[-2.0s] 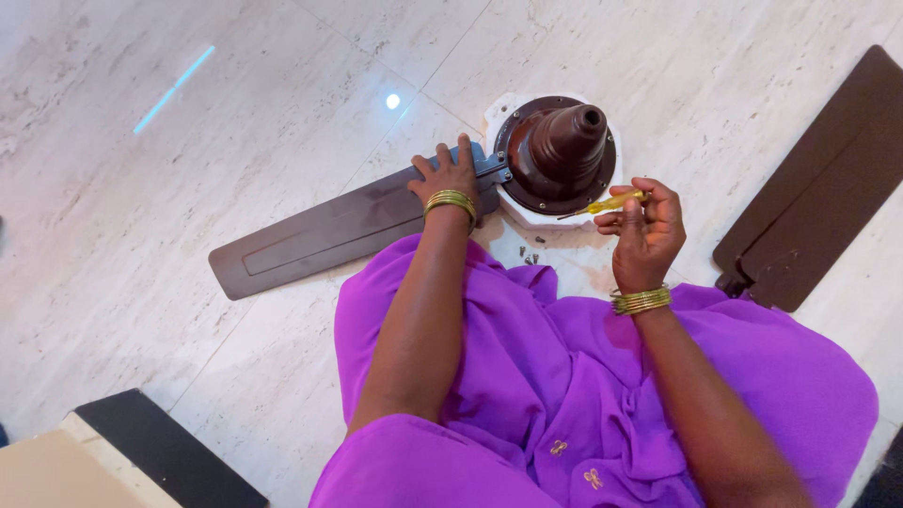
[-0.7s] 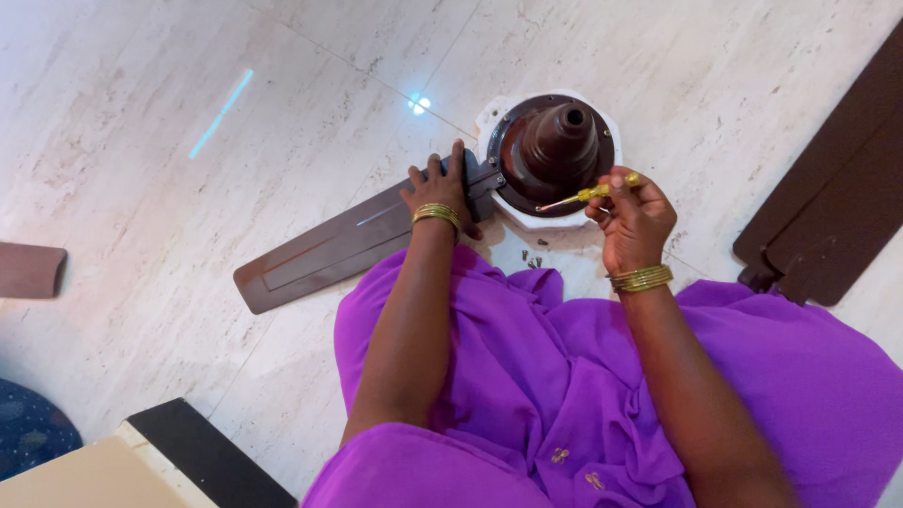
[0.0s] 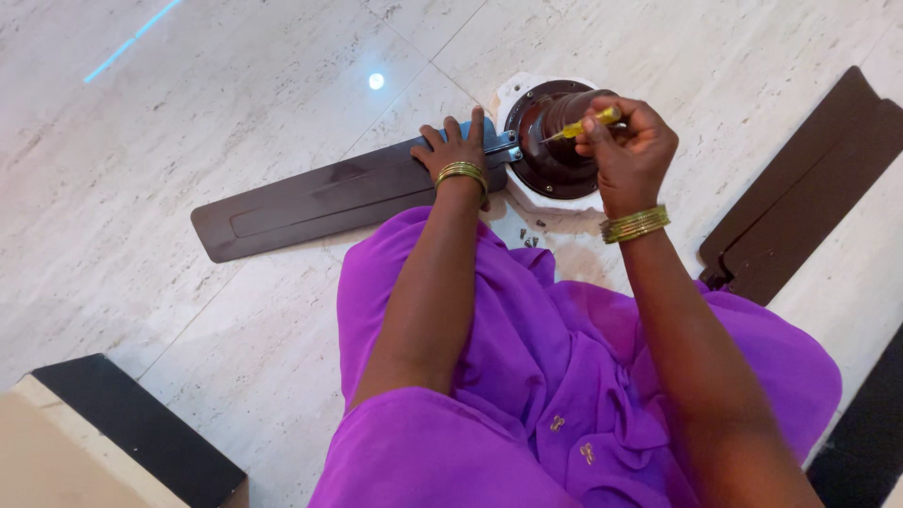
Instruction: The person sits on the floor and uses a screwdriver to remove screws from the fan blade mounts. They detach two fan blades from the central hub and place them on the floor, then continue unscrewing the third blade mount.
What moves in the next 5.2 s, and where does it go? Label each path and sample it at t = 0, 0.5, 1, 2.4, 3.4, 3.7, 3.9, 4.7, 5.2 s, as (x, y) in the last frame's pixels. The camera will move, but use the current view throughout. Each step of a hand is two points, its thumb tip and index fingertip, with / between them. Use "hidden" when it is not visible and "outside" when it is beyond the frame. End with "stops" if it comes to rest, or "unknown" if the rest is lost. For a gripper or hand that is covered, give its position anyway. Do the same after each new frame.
yellow-handled screwdriver: (578, 127) (536, 115) (536, 113) (540, 117) (533, 113) (541, 110) (537, 115) (550, 113) (542, 120)
left hand: (486, 208)/(477, 106) (486, 175)/(482, 107) (491, 178)/(484, 110) (491, 175)/(488, 104) (495, 185)/(488, 109) (494, 183)/(489, 105) (492, 175)/(489, 103) (494, 188)/(489, 106) (495, 179)/(488, 112)
right hand: (587, 116)/(596, 104) (537, 105)/(543, 94) (537, 108)/(541, 93) (539, 97)/(559, 73) (532, 94)/(543, 73) (553, 96)/(555, 71) (545, 100)/(550, 82) (570, 99)/(573, 77) (521, 117)/(524, 115)

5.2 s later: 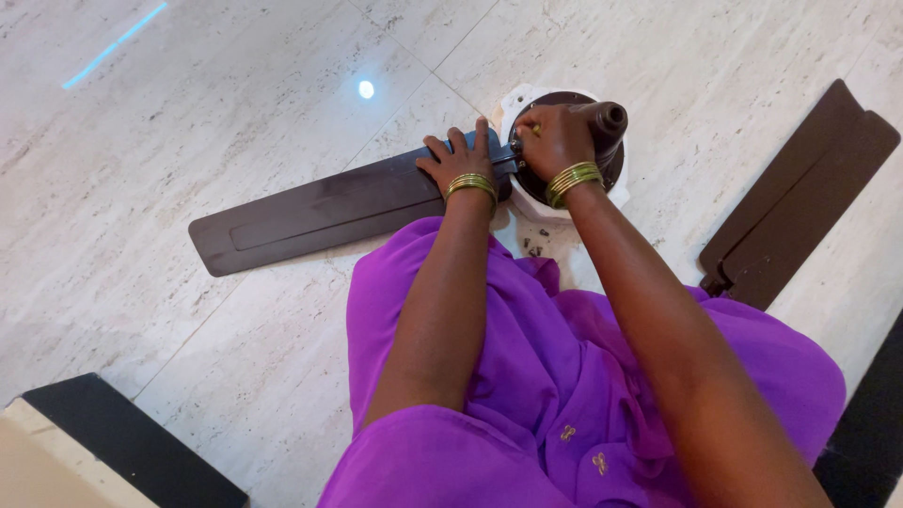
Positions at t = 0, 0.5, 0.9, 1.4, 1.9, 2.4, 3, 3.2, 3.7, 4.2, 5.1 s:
yellow-handled screwdriver: (536, 131) (589, 176) (587, 173) (585, 171) (584, 173) (593, 190) (584, 182) (582, 180) (583, 179) hidden hidden
left hand: (488, 187)/(481, 122) (483, 184)/(482, 119) (491, 185)/(481, 119) (493, 192)/(481, 122) (487, 194)/(481, 121) (489, 189)/(479, 121) (482, 177)/(479, 121) (489, 191)/(477, 122) (479, 181)/(477, 116) (481, 209)/(474, 124) (484, 222)/(478, 115)
right hand: (516, 128)/(518, 126) (514, 134)/(515, 136) (515, 145)/(515, 148) (515, 144)/(519, 148) (510, 143)/(522, 149) (522, 145)/(521, 141) (512, 148)/(518, 146) (511, 145)/(519, 146) (510, 146)/(518, 148) (544, 236)/(551, 221) (541, 254)/(544, 247)

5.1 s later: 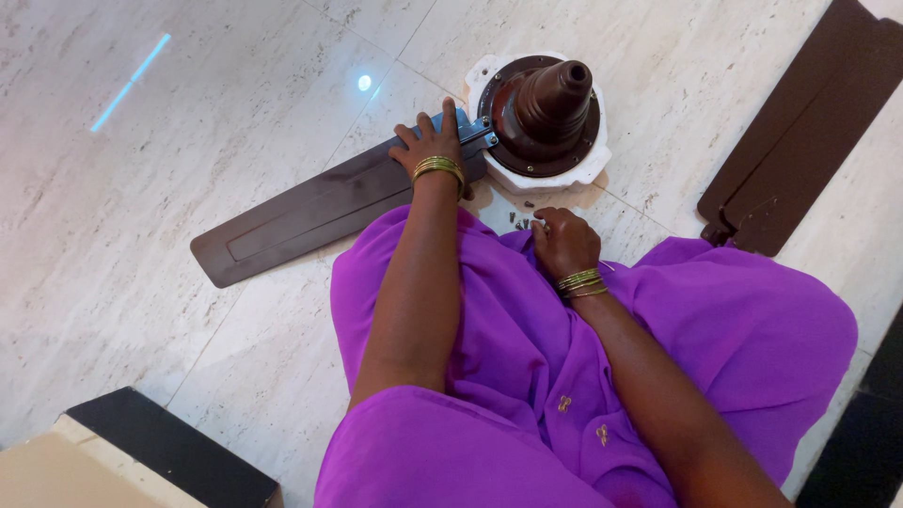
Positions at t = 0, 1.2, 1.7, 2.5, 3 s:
yellow-handled screwdriver: hidden (580, 196) (576, 171) (575, 164) (571, 161)
left hand: (472, 199)/(447, 95) (455, 166)/(445, 97) (455, 161)/(448, 95) (454, 169)/(447, 104) (450, 157)/(443, 98)
right hand: (533, 222)/(537, 214) (502, 164)/(499, 130) (499, 166)/(477, 116) (503, 169)/(482, 118) (490, 160)/(480, 115)

